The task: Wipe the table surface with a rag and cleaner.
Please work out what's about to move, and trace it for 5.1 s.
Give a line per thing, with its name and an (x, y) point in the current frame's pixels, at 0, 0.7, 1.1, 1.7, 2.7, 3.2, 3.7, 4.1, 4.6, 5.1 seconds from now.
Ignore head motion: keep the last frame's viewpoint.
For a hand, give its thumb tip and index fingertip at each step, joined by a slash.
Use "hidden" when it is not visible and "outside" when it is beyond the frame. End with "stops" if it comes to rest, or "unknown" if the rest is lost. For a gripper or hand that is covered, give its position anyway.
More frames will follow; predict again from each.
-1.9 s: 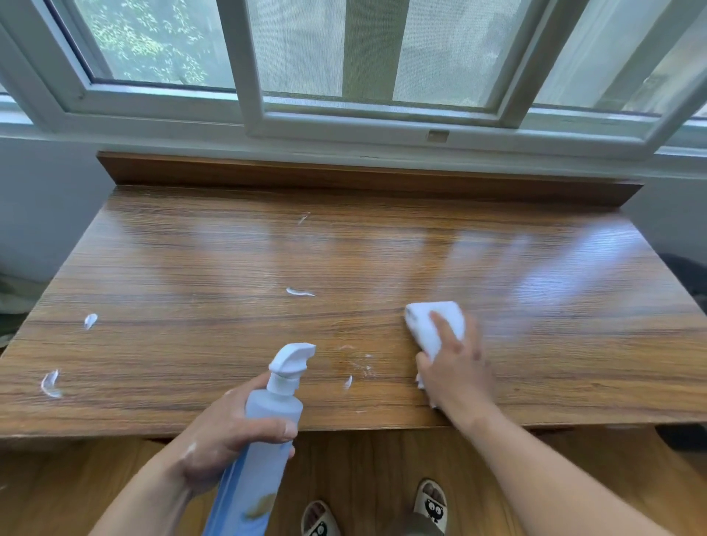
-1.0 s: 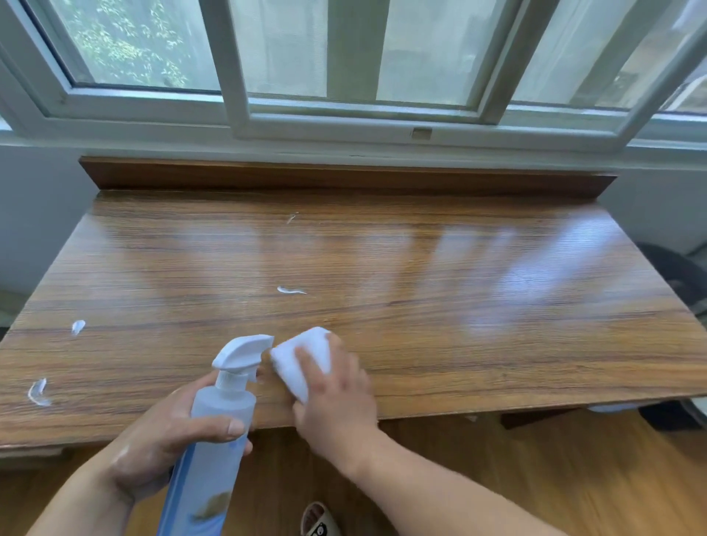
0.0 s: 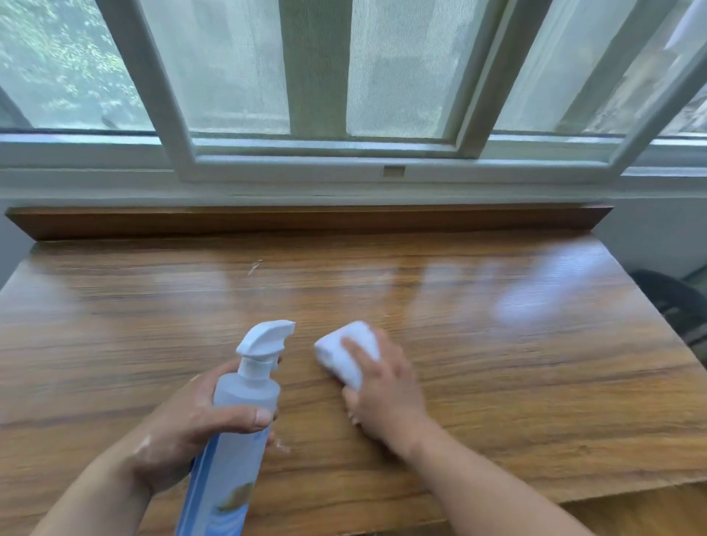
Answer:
white and blue spray bottle: (235, 442) (309, 329) (304, 328) (245, 354) (135, 328) (123, 337) stops
white folded rag: (351, 357) (357, 310) (491, 247) (423, 285) (379, 342) (327, 373) (351, 349) (398, 335) (384, 363) (373, 360)
left hand: (270, 434)/(286, 374) (343, 304)/(339, 287) (340, 302)/(333, 284) (273, 338)/(287, 306) (157, 324)/(137, 286) (106, 381)/(61, 301) (370, 410)/(353, 345) (401, 329)/(414, 309) (386, 376)/(374, 358) (297, 396)/(293, 384)
right hand: (348, 390)/(346, 340) (362, 345)/(355, 301) (482, 254)/(495, 236) (418, 299)/(422, 265) (370, 358)/(381, 318) (323, 393)/(320, 344) (340, 363)/(366, 304) (374, 336)/(386, 315) (396, 346)/(388, 332) (338, 379)/(360, 329)

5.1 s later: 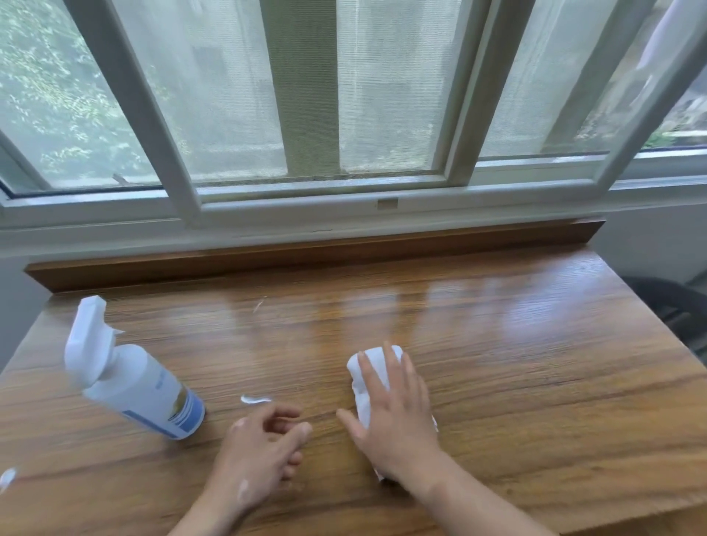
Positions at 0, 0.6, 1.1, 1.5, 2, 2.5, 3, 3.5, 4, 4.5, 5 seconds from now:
white and blue spray bottle: (138, 387) (136, 385) (165, 376) (251, 371) (302, 366) (282, 366) (214, 387) (170, 381) (101, 394) (104, 409) (121, 423)
white folded rag: (378, 392) (375, 390) (372, 394) (443, 309) (384, 369) (373, 289) (447, 286) (328, 312) (206, 310) (374, 297) (343, 305)
left hand: (305, 435)/(300, 423) (182, 405)/(133, 365) (169, 359)/(178, 316) (288, 353)/(290, 314) (333, 331)/(335, 313) (306, 350)/(311, 326) (247, 353)/(253, 332) (195, 341)/(208, 334) (124, 375)/(157, 341) (124, 390)/(161, 351) (145, 396)/(181, 356)
right hand: (345, 414)/(364, 361) (353, 425)/(366, 366) (356, 436)/(364, 373) (428, 316)/(447, 282) (387, 417)/(377, 355) (354, 302)/(360, 266) (438, 292)/(449, 263) (326, 338)/(326, 297) (201, 340)/(187, 300) (357, 308)/(371, 280) (341, 325)/(342, 284)

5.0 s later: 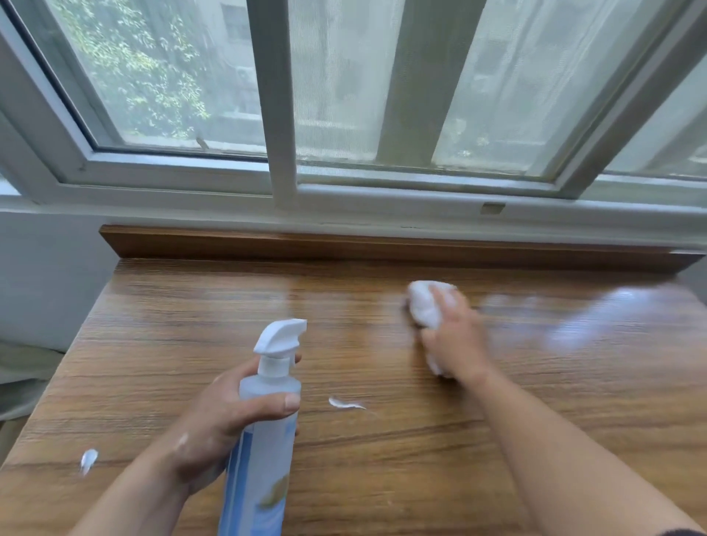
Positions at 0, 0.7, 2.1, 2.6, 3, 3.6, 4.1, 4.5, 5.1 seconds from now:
white and blue spray bottle: (263, 437) (243, 524) outside outside outside outside outside outside outside
white folded rag: (433, 313) (395, 375) (385, 414) (544, 432) (401, 450) (281, 515) (604, 499) outside (427, 509)
left hand: (299, 413)/(309, 361) (292, 497)/(303, 435) outside/(258, 476) outside/(306, 512) outside outside outside outside outside
right hand: (429, 334)/(432, 290) (390, 412)/(391, 356) (363, 447)/(373, 388) (527, 442)/(548, 396) (397, 486)/(402, 418) outside/(249, 512) (589, 514)/(617, 463) outside/(328, 506) (402, 535)/(430, 469)

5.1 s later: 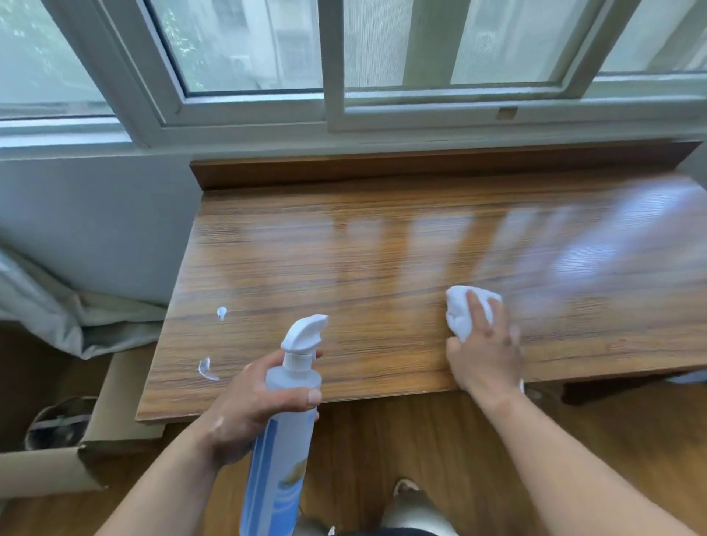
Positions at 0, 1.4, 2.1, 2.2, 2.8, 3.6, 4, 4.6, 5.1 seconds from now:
white and blue spray bottle: (283, 433) (77, 471) (19, 473) (38, 459) (18, 455) (91, 404) (67, 414) (66, 412) (48, 399)
white folded rag: (473, 320) (407, 320) (180, 362) (228, 354) (160, 376) (250, 293) (375, 279) (334, 288) (175, 330)
left hand: (325, 399)/(326, 355) (114, 450)/(147, 425) (42, 454)/(113, 403) (69, 440)/(127, 396) (43, 433)/(105, 399) (126, 363)/(157, 346) (101, 374)/(140, 347) (96, 375)/(141, 348) (72, 369)/(119, 343)
right hand: (456, 340)/(473, 296) (395, 336)/(410, 291) (182, 404)/(159, 353) (239, 394)/(223, 342) (170, 415)/(133, 373) (242, 314)/(243, 269) (359, 290)/(379, 258) (327, 301)/(336, 261) (171, 366)/(159, 318)

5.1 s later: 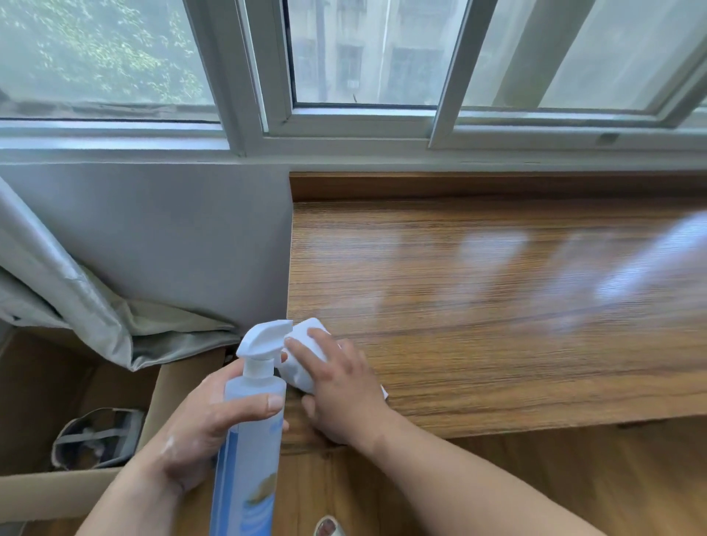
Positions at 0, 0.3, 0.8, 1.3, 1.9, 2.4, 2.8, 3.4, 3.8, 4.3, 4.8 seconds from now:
white and blue spray bottle: (250, 442) (289, 403) (318, 332) (379, 305) (326, 287) (291, 266) (311, 271) (307, 273) (304, 261) (301, 243) (258, 244)
white folded rag: (310, 356) (500, 306) (339, 305) (507, 254) (498, 252) (334, 246) (482, 231) (465, 231) (351, 242) (482, 216) (342, 214)
left hand: (282, 409)/(294, 375) (328, 364)/(328, 340) (343, 304)/(341, 290) (410, 274)/(389, 278) (356, 245)/(338, 254) (314, 255)/(310, 242) (338, 258)/(328, 246) (336, 239)/(327, 240) (330, 234)/(323, 235) (323, 224)/(318, 223) (278, 227)/(279, 221)
right hand: (310, 395)/(293, 342) (491, 318)/(501, 280) (337, 347)/(320, 295) (501, 269)/(508, 233) (488, 266)/(498, 233) (341, 273)/(327, 233) (467, 241)/(484, 213) (460, 242)/(467, 211) (347, 268)/(339, 229) (477, 221)/(490, 195) (334, 231)/(335, 198)

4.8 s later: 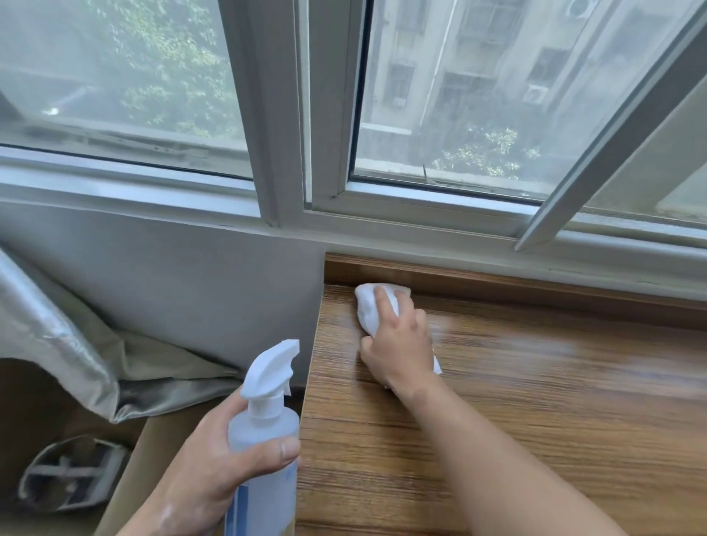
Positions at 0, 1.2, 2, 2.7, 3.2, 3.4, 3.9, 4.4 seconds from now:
white and blue spray bottle: (263, 464) outside outside outside outside outside outside outside
white folded rag: (386, 316) (368, 326) (543, 423) (379, 461) outside outside outside outside
left hand: (299, 467)/(303, 385) (266, 530)/(275, 447) outside/(271, 490) outside/(241, 511) outside outside outside outside
right hand: (372, 338)/(379, 291) (371, 351)/(364, 299) (532, 441)/(554, 391) (375, 513)/(378, 429) outside/(317, 509) outside outside outside

